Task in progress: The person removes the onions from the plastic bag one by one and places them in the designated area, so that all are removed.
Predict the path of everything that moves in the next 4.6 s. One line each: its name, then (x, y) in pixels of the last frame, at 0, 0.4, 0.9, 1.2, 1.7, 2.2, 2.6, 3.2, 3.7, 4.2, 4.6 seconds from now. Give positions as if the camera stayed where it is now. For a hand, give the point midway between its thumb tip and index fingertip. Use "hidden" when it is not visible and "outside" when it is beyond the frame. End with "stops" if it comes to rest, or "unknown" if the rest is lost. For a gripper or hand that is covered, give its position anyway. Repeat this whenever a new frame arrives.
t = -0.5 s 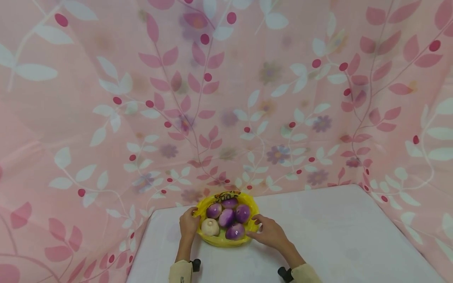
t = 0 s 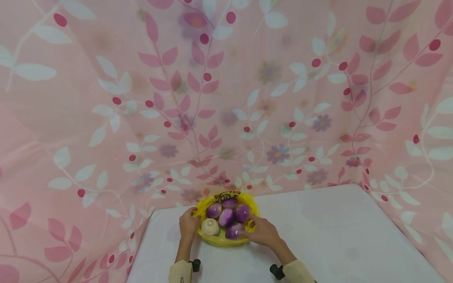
purple and white onion: (235, 231) (235, 231) (235, 231) (235, 231) (234, 230) (235, 229) (240, 227) (252, 221) (259, 216) (267, 210) (272, 206)
right hand: (242, 230) (238, 231) (235, 231) (234, 231) (233, 232) (233, 230) (240, 226) (251, 221) (259, 216) (268, 210) (273, 206)

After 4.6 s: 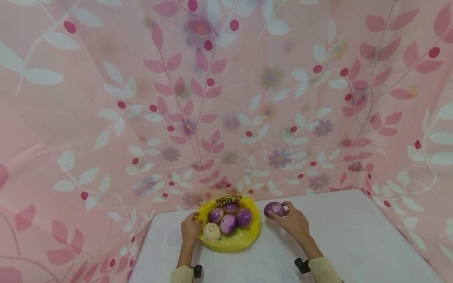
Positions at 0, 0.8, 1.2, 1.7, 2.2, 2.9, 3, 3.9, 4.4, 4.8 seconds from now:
purple and white onion: (274, 211) (282, 204) (285, 204) stops
right hand: (275, 210) (283, 205) (286, 206) (288, 207) (291, 205) (284, 206) (281, 206) (264, 210) (254, 211) (250, 214)

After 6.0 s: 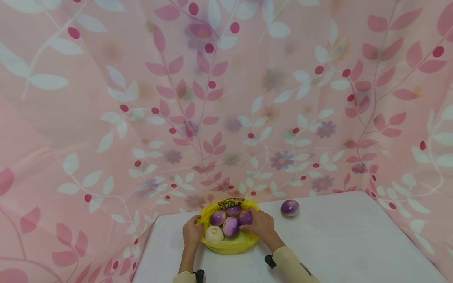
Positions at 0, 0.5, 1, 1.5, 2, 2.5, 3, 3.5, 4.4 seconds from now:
purple and white onion: (246, 219) (244, 220) (245, 220) (246, 222) (249, 222) (254, 220) (266, 216) (278, 214) (298, 208)
right hand: (243, 221) (242, 223) (243, 223) (244, 224) (246, 222) (252, 220) (265, 217) (277, 214) (296, 209)

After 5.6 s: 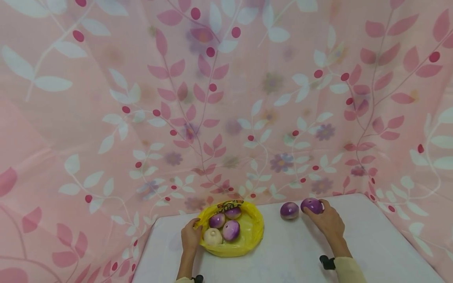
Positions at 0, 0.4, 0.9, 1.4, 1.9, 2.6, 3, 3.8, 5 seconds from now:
right hand: (312, 207) (313, 207) (313, 211) (314, 211) (316, 211) (307, 211) (297, 213) (279, 218) (253, 225)

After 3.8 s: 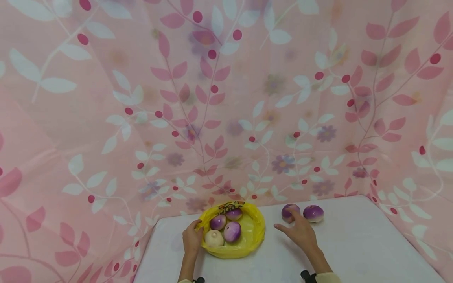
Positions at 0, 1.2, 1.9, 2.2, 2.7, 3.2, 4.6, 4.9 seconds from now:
right hand: (280, 220) (254, 226) (243, 227) (239, 227) (232, 227) (230, 228) (231, 228) (237, 227)

